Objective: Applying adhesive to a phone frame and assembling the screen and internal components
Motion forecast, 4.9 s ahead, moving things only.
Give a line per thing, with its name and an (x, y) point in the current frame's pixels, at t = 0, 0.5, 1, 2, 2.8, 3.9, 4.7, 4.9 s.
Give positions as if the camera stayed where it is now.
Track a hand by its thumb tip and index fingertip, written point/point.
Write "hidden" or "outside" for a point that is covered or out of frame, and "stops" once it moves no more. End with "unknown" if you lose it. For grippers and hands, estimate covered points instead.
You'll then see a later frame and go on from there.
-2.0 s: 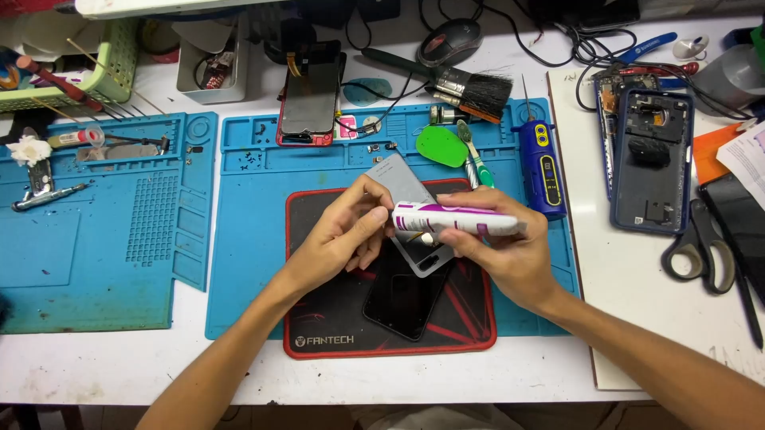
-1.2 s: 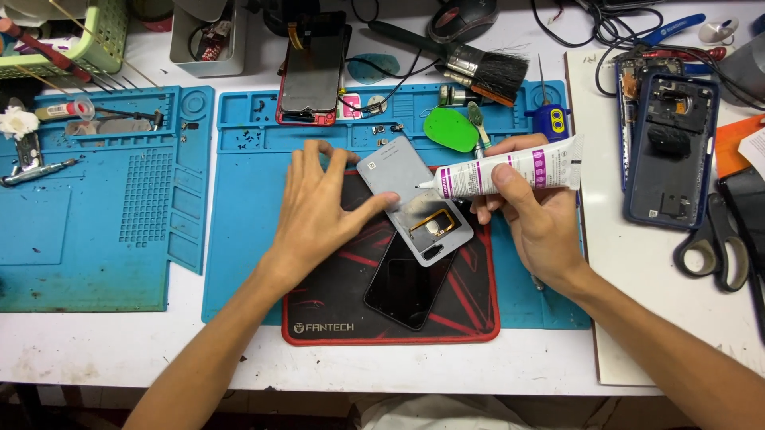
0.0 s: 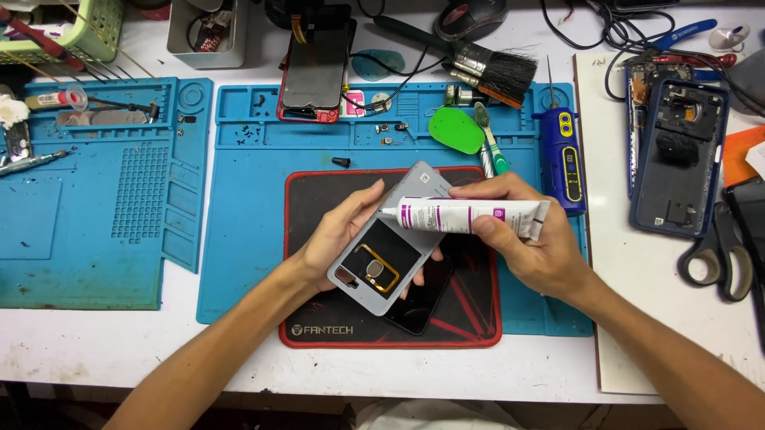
white and purple glue tube: (469, 216) (465, 220) (469, 217) (487, 194) (501, 187) (503, 184) (507, 183) (509, 183)
grey phone back cover: (390, 239) (387, 242) (387, 242) (394, 243) (396, 242) (392, 233) (385, 223) (384, 220)
left hand: (380, 182)/(443, 213) (375, 178)/(435, 180) (375, 176)/(437, 179) (381, 184)/(440, 220) (388, 191)/(440, 219) (380, 183)/(436, 200) (369, 173)/(418, 159) (364, 171)/(418, 163)
right hand: (477, 219)/(460, 194) (471, 226)/(458, 197) (475, 222)/(460, 192) (494, 197)/(481, 174) (504, 186)/(492, 164) (506, 182)/(494, 168) stops

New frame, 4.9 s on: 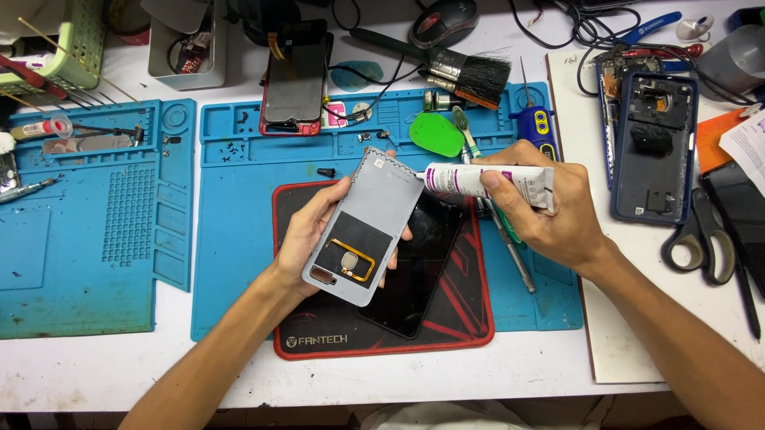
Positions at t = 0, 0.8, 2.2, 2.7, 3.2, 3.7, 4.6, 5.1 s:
white and purple glue tube: (488, 183) (483, 188) (465, 217) (460, 230) (454, 238) (448, 250) (439, 269) (434, 280)
grey phone back cover: (363, 228) (359, 223) (361, 219) (361, 219) (361, 217) (357, 216) (357, 212) (355, 208)
left hand: (346, 180)/(399, 169) (342, 176)/(401, 182) (342, 179)/(398, 190) (343, 176)/(391, 195) (344, 178)/(389, 193) (337, 171)/(384, 190) (335, 172)/(379, 176) (330, 170)/(378, 178)
right hand: (488, 178)/(475, 168) (484, 184)/(471, 174) (470, 218)/(457, 200) (462, 225)/(450, 226) (457, 234)/(443, 233) (449, 246)/(437, 242) (438, 266)/(426, 264) (432, 278)/(419, 277)

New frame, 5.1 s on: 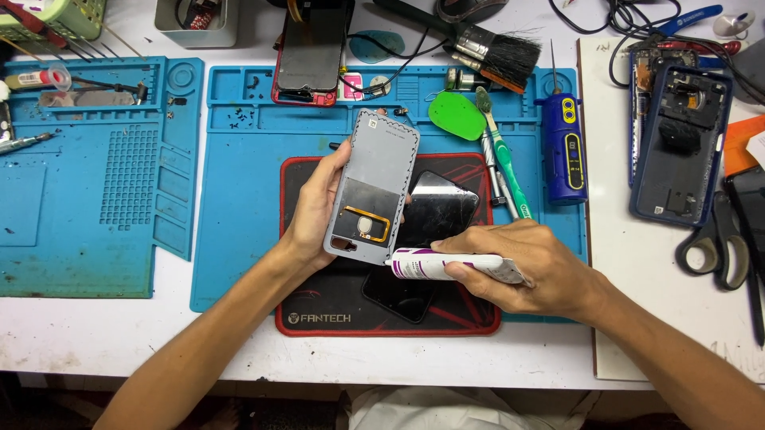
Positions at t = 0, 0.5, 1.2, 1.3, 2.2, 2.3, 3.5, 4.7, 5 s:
white and purple glue tube: (454, 266) (448, 266) (441, 269) (441, 270) (435, 271) (437, 267) (452, 249) (479, 213) (584, 129)
grey phone back cover: (372, 186) (377, 189) (381, 189) (381, 189) (387, 191) (387, 191) (402, 207) (408, 217) (402, 212)
left hand: (349, 143)/(397, 156) (354, 148)/(402, 145) (349, 156)/(410, 160) (350, 156)/(411, 162) (352, 158)/(422, 170) (353, 160)/(419, 169) (375, 167)/(432, 172) (378, 173)/(430, 152) (375, 165)/(437, 164)
right hand: (452, 264)/(438, 262) (444, 262)/(432, 260) (440, 265)/(425, 259) (439, 267)/(424, 260) (439, 267)/(420, 260) (441, 265)/(424, 255) (456, 246)/(439, 236) (477, 201)/(467, 191) (621, 118)/(590, 117)

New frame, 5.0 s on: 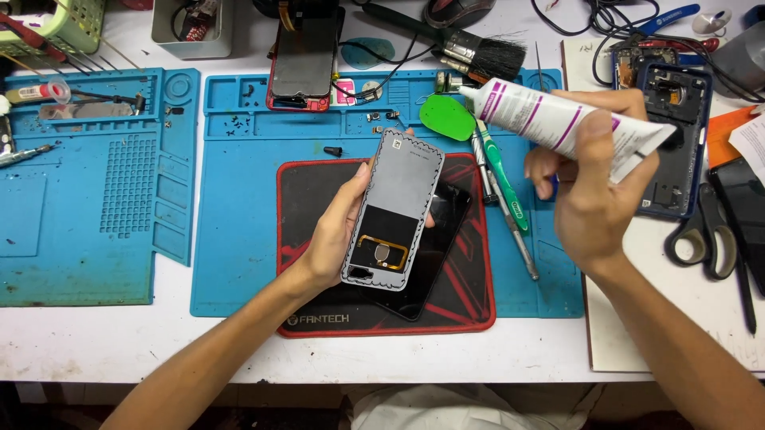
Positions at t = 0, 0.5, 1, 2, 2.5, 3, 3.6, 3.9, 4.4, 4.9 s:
white and purple glue tube: (562, 124) (486, 183) (492, 182) (478, 206) (495, 191) (490, 206) (506, 195) (498, 210) (561, 99) (544, 116)
grey phone back cover: (393, 210) (398, 216) (394, 208) (401, 216) (394, 212) (402, 218) (403, 219) (398, 213) (318, 161) (359, 212)
left hand: (365, 165)/(426, 163) (370, 170)/(415, 147) (365, 167)/(408, 140) (377, 172)/(422, 152) (368, 169)/(409, 137) (379, 174)/(418, 144) (377, 176)/(421, 146) (373, 169)/(415, 139) (283, 105)/(298, 117) (335, 135)/(371, 155)
right hand: (594, 112)/(567, 113) (494, 170)/(473, 166) (497, 173)/(482, 173) (482, 197)/(471, 196) (506, 179)/(488, 174) (500, 195)/(485, 186) (519, 181)/(502, 177) (506, 198)/(493, 193) (588, 118)/(574, 84) (576, 115)/(569, 121)

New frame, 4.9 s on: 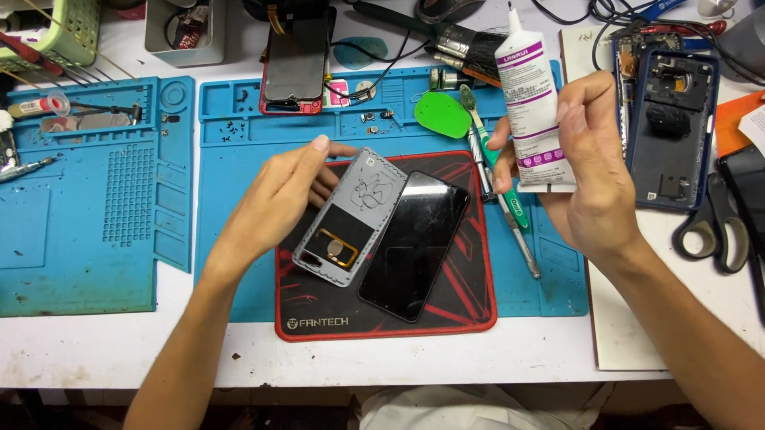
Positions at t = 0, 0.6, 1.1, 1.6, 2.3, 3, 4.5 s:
white and purple glue tube: (534, 113) (459, 179) (456, 189) (459, 187) (459, 189) (448, 197) (444, 202)
small black glue cap: hidden (343, 153) (361, 174) (362, 177) (362, 180) (385, 193) (374, 198)
left hand: (324, 140)/(364, 158) (350, 162)/(335, 156) (365, 179)/(379, 167) (370, 187)/(384, 172) (371, 189)/(382, 177) (387, 203)/(399, 187) (373, 195)/(382, 194)
right hand: (566, 111)/(561, 118) (457, 195)/(437, 155) (445, 206)/(432, 169) (450, 203)/(437, 167) (449, 204)/(435, 169) (436, 218)/(419, 176) (442, 226)/(433, 186)

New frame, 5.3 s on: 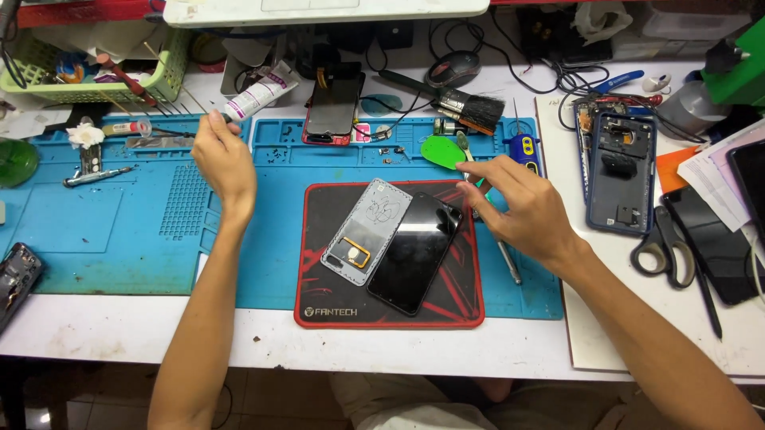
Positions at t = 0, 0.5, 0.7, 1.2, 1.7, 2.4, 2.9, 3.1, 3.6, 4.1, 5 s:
white and purple glue tube: (261, 93) (284, 111) stops
small black glue cap: (226, 117) (253, 128) (264, 132) stops
grey phone back cover: (366, 232) (366, 232) (366, 232) (371, 225) (378, 204) (347, 95) stops
black smartphone: (415, 253) (415, 253) (415, 253) (420, 255) (475, 204) (463, 202) (393, 177) (389, 177) (374, 177) (386, 179) (390, 172)
left hand: (209, 112)/(234, 137) (304, 125)/(293, 159) (377, 174)/(361, 190) (380, 179)/(358, 153) (396, 214)/(372, 151) (415, 128)/(397, 121) (382, 171)/(390, 166) (382, 171)/(388, 165) (360, 151)/(394, 164) (372, 158)/(396, 164) (392, 171)/(385, 158)
right hand: (460, 186)/(457, 167) (431, 243)/(442, 191) (412, 279)/(429, 182) (447, 227)/(454, 167) (497, 162)/(505, 121) (486, 156)/(495, 132) (458, 174)/(450, 159) (437, 193)/(426, 180) (435, 153)/(436, 152) (405, 137)/(405, 148) (446, 158)/(446, 152)

